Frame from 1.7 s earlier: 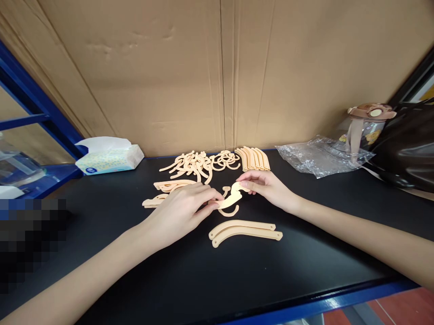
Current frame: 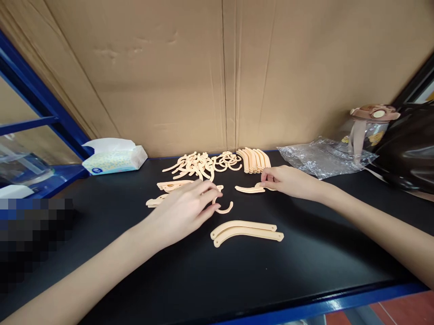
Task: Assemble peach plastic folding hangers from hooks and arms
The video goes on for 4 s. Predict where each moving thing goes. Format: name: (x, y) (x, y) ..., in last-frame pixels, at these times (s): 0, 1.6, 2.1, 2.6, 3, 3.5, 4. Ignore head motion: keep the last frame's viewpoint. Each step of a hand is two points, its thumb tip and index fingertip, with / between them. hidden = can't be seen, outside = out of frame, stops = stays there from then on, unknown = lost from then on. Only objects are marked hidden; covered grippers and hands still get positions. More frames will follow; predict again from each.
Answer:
right hand: (261, 183)/(266, 187) (260, 176)/(262, 178) (260, 176)/(262, 179) (257, 179)/(258, 182) (248, 196)/(252, 197) (249, 194)/(248, 193) (251, 196)/(235, 194)

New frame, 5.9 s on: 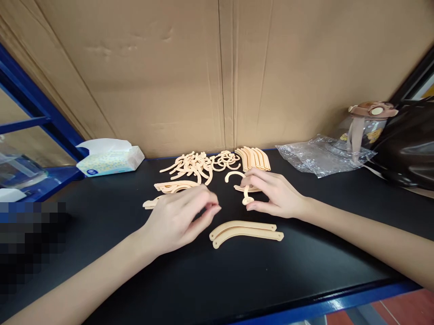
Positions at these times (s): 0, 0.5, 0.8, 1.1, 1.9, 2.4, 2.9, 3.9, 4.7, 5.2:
peach plastic hanger hook: (243, 181) (237, 189) (237, 191) (237, 191) (238, 191) (238, 189) (238, 186) (239, 187) (242, 186) (242, 186)
long peach plastic hanger arm: (246, 232) (246, 232) (249, 234) (261, 258) (203, 221) (209, 210) (212, 219) (228, 221) (230, 222) (232, 222)
left hand: (213, 204)/(212, 201) (228, 246)/(213, 244) (227, 249)/(215, 246) (226, 241)/(219, 244) (212, 184)/(211, 195) (221, 201)/(223, 207) (216, 224)/(214, 233) (229, 227)/(231, 219) (229, 225)/(232, 217) (231, 229)/(234, 218)
right hand: (244, 212)/(243, 193) (239, 220)/(237, 199) (239, 222)/(237, 200) (240, 222)/(237, 200) (239, 222)/(238, 201) (240, 221)/(236, 198) (239, 218)/(236, 198) (241, 215)/(236, 205) (243, 224)/(241, 201) (241, 222)/(242, 199)

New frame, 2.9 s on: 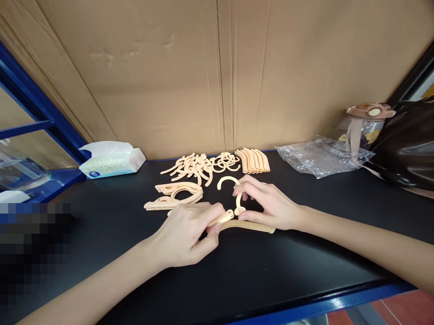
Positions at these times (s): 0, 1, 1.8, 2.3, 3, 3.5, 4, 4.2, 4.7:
peach plastic hanger hook: (237, 187) (238, 188) (241, 187) (242, 187) (241, 189) (242, 190) (243, 182) (244, 178) (220, 170)
long peach plastic hanger arm: (212, 219) (228, 222) (230, 222) (231, 222) (231, 224) (233, 227) (229, 219) (226, 215) (198, 209)
left hand: (216, 225)/(214, 233) (229, 227)/(230, 220) (229, 226)/(231, 217) (230, 229)/(233, 218) (228, 232)/(231, 224) (228, 233)/(233, 227) (226, 225)/(231, 219) (225, 220)/(233, 207) (214, 195)/(211, 203)
right hand: (238, 218)/(236, 199) (241, 216)/(235, 206) (242, 224)/(241, 202) (241, 223)/(241, 200) (240, 226)/(243, 202) (243, 232)/(242, 205) (239, 221)/(241, 196) (240, 217)/(240, 192) (236, 237)/(237, 221)

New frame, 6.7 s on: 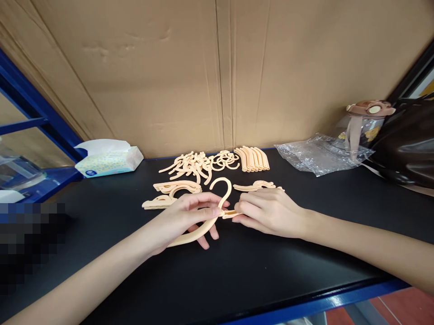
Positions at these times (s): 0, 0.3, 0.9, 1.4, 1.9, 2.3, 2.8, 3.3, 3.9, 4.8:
peach plastic hanger hook: (228, 187) (228, 187) (229, 187) (231, 185) (233, 186) (218, 194) (216, 185) (213, 189) (224, 206) (245, 208)
long peach plastic hanger arm: (190, 237) (190, 238) (196, 234) (206, 226) (209, 226) (213, 224) (216, 218) (219, 224) (230, 240) (248, 225)
long peach plastic hanger arm: (239, 213) (238, 215) (239, 219) (239, 218) (241, 218) (252, 203) (237, 179) (218, 187) (225, 203) (240, 204)
left hand: (227, 210)/(230, 209) (229, 211)/(230, 213) (229, 211)/(222, 220) (227, 211)/(226, 226) (226, 211)/(220, 234) (230, 224)/(212, 233) (224, 220)/(216, 224) (227, 228)/(218, 229) (230, 251)/(236, 237) (224, 233)/(230, 229)
right hand: (236, 219)/(246, 214) (234, 221)/(245, 216) (233, 224)/(242, 219) (233, 222)/(247, 220) (234, 223)/(250, 221) (237, 210)/(253, 208) (238, 203)/(240, 192) (241, 201)/(232, 194) (239, 213)/(230, 213) (248, 201)/(238, 205)

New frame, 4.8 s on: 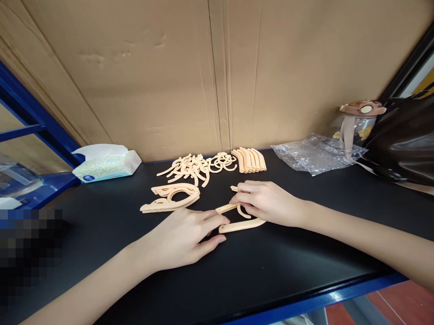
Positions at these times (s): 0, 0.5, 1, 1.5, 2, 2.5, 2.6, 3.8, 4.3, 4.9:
long peach plastic hanger arm: (244, 226) (247, 226) (250, 225) (245, 225) (245, 225) (245, 225) (245, 225) (228, 223) stops
long peach plastic hanger arm: (236, 205) (243, 202) (246, 202) (242, 203) (238, 205) (238, 205) (238, 205) (229, 206) stops
small peach plastic hanger clip: (244, 189) (241, 189) (242, 188) (225, 208) (225, 194) (219, 195) (218, 199) (221, 224) (218, 229) (218, 221)
left hand: (220, 235)/(226, 230) (219, 227)/(219, 233) (221, 230)/(225, 230) (217, 214)/(223, 195) (204, 204)/(200, 213) (200, 201)/(190, 215) (202, 202)/(192, 218) (215, 222)/(215, 233) (224, 231)/(211, 239) (217, 223)/(206, 239)
right hand: (244, 202)/(235, 206) (244, 186)/(243, 186) (247, 187)/(250, 189) (237, 209)/(236, 206) (238, 198)/(232, 184) (239, 193)/(238, 192) (238, 198)/(237, 197) (229, 225)/(232, 221) stops

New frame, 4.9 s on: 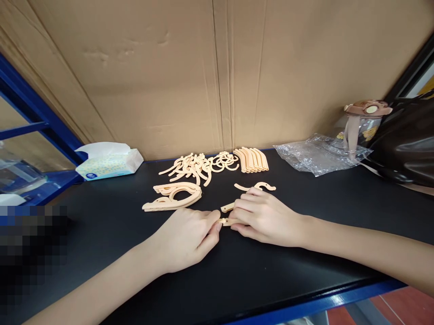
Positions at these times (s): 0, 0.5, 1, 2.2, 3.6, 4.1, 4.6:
long peach plastic hanger arm: (230, 207) (247, 190) (246, 185) (250, 181) (245, 186) stops
small peach plastic hanger clip: (221, 221) (223, 221) (223, 221) (218, 223) (218, 226) (221, 229) (217, 233)
left hand: (219, 223)/(208, 238) (220, 224)/(208, 238) (219, 225)/(208, 238) (227, 231)/(210, 233) (222, 228)/(209, 237) (222, 231)/(207, 234) (223, 232)/(209, 237)
right hand: (232, 226)/(237, 223) (237, 217)/(242, 220) (235, 217)/(237, 218) (236, 223)/(239, 221) (235, 230)/(247, 222) (236, 232)/(251, 225) (235, 233)/(250, 224)

